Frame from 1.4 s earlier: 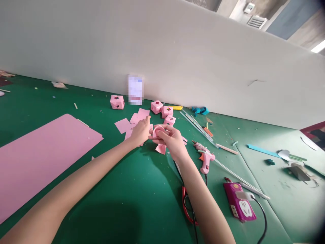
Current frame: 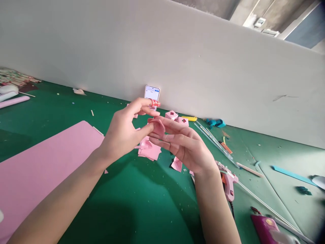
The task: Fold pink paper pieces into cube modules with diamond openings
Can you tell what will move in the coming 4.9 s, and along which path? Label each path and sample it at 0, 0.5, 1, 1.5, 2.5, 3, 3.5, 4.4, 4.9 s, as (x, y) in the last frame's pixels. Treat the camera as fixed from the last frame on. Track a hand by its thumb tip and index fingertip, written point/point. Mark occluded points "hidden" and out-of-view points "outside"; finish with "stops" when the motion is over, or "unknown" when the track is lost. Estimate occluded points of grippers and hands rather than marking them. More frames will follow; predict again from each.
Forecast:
folded pink paper module: (146, 144) (146, 144) (148, 145) (149, 145) (153, 153) (155, 165) (154, 169) (153, 167) (151, 168)
folded pink paper module: (158, 127) (155, 129) (166, 149) (164, 159) (166, 159) (169, 159) (164, 162) (165, 161) (161, 172)
left hand: (158, 122)/(156, 106) (150, 124)/(144, 103) (164, 141)/(167, 130) (145, 143)/(150, 140) (154, 153)/(147, 138) (155, 160)/(157, 149) (155, 163)/(158, 151) (155, 162)/(157, 152) (154, 159)/(157, 152)
right hand: (167, 135)/(156, 118) (178, 143)/(180, 149) (170, 141)/(165, 141) (165, 162)/(165, 150) (168, 160)/(167, 153) (172, 158)/(170, 151) (166, 162)/(166, 156) (166, 162)/(167, 153) (160, 175)/(161, 164)

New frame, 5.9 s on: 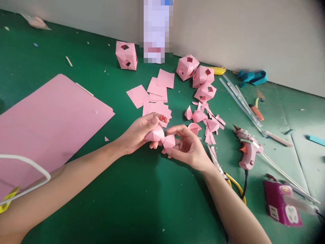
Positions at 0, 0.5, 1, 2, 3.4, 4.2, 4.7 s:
folded pink paper module: (155, 134) (156, 134) (161, 137) (161, 133) (165, 136) (161, 135) (159, 139)
folded pink paper module: (169, 142) (171, 136) (172, 135) (172, 135) (176, 133) (168, 134) (170, 139)
left hand: (161, 116)/(163, 123) (161, 117)/(163, 124) (163, 125)/(167, 123) (164, 129)/(165, 119) (168, 141)/(167, 125) (171, 145)/(168, 120) (165, 127)/(161, 114)
right hand: (166, 152)/(169, 134) (170, 142)/(170, 131) (169, 142)/(171, 126) (172, 137)/(170, 125) (174, 136)/(174, 124) (183, 129)/(175, 122) (203, 131)/(206, 126)

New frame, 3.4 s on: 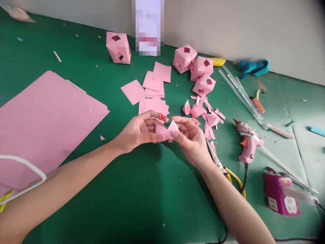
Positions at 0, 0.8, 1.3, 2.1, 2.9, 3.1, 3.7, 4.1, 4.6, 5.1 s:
folded pink paper module: (161, 132) (158, 131) (156, 136) (162, 134) (164, 143) stops
folded pink paper module: (173, 129) (165, 131) (167, 135) (171, 139) (169, 155) (169, 155) (169, 156) (172, 157) stops
folded pink paper module: hidden hidden (190, 128) (195, 129) (187, 140) (186, 142) (182, 144) (179, 146) (177, 148) (177, 147)
left hand: (165, 138)/(163, 121) (168, 141)/(164, 115) (161, 123)/(157, 110) (170, 143)/(166, 127) (167, 142)/(172, 125) stops
right hand: (171, 133)/(171, 120) (180, 124)/(172, 118) (202, 126)/(204, 121) (200, 135)/(198, 125) (195, 145)/(189, 130) (193, 141)/(192, 138) (187, 147)/(181, 129) (184, 149)/(177, 132) (181, 151)/(179, 139) (182, 151)/(178, 135)

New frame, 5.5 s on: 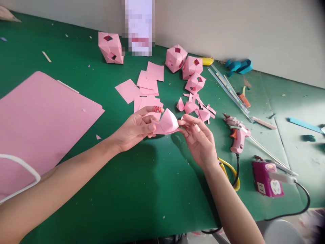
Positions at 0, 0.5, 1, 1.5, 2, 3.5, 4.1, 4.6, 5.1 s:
folded pink paper module: (155, 127) (159, 132) (156, 137) (154, 136) (157, 139) (154, 140) (155, 142) (158, 142) hidden
folded pink paper module: (172, 131) (173, 137) (170, 142) (168, 138) (170, 141) (166, 146) (165, 150) (168, 145) (176, 131)
folded pink paper module: (169, 121) (168, 125) (163, 129) (158, 124) (160, 128) (159, 129) (163, 135) (164, 133) (166, 135)
folded pink paper module: (186, 119) (186, 119) (184, 121) (172, 124) (175, 127) (186, 129) (179, 150) (180, 144) (183, 142)
left hand: (158, 125)/(161, 111) (162, 132)/(166, 112) (162, 134)/(168, 118) (159, 125)/(165, 116) (156, 121)/(164, 118) (158, 119)/(166, 117) (161, 130)/(167, 122) (163, 133)/(168, 123) (167, 139)/(169, 126)
right hand: (192, 126)/(186, 117) (176, 137)/(177, 135) (186, 124)/(188, 119) (174, 131)/(176, 118) (194, 118)/(194, 120) (195, 126)/(188, 125) (184, 140)/(176, 137) (185, 134)/(179, 130) (184, 139)/(182, 135)

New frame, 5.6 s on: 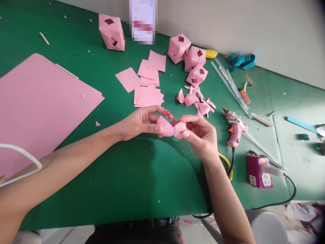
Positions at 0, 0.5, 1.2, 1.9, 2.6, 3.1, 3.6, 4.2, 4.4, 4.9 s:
right hand: (180, 132)/(182, 120) (175, 134)/(178, 120) (178, 133)/(180, 121) (184, 129)/(184, 118) (175, 135)/(178, 121) (175, 137)/(178, 119) (175, 136)/(178, 119) (176, 137)/(176, 122) stops

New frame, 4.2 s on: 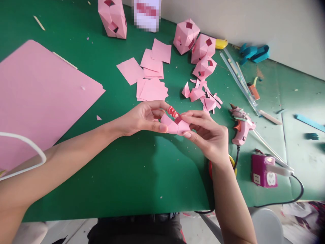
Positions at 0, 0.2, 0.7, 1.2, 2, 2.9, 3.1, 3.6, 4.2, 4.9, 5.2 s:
folded pink paper module: hidden hidden hidden hidden (167, 127) (164, 125) (164, 125) (164, 128) (163, 129) (161, 131) (160, 133)
folded pink paper module: (178, 120) (178, 120) (178, 121) (177, 121) (179, 134) (179, 131) (179, 131) (179, 133) (178, 133) (175, 134) (172, 136)
folded pink paper module: (170, 125) (169, 125) (170, 125) (170, 125) (176, 121) (171, 116) (171, 115) (170, 119) (169, 120) (165, 122) (163, 123)
folded pink paper module: (183, 127) (183, 128) (183, 128) (184, 128) (186, 121) (188, 122) (188, 122) (188, 124) (186, 125) (182, 127) (179, 130)
left hand: (168, 130)/(172, 116) (170, 131)/(174, 117) (170, 130)/(174, 116) (172, 131)/(175, 116) (171, 118)/(177, 103) (169, 113)/(174, 100) (169, 115)/(173, 100) (169, 120)/(174, 104) (167, 119)/(173, 104) (169, 122)/(175, 109) (170, 125)/(173, 115)
right hand: (181, 134)/(182, 118) (181, 134)/(184, 117) (180, 135)/(182, 117) (179, 134)/(183, 117) (177, 132)/(181, 112) (189, 129)/(190, 112) (190, 128)/(190, 112) (188, 130)/(188, 114) (188, 131)/(191, 115) (183, 130)/(184, 121) (177, 134)/(179, 123)

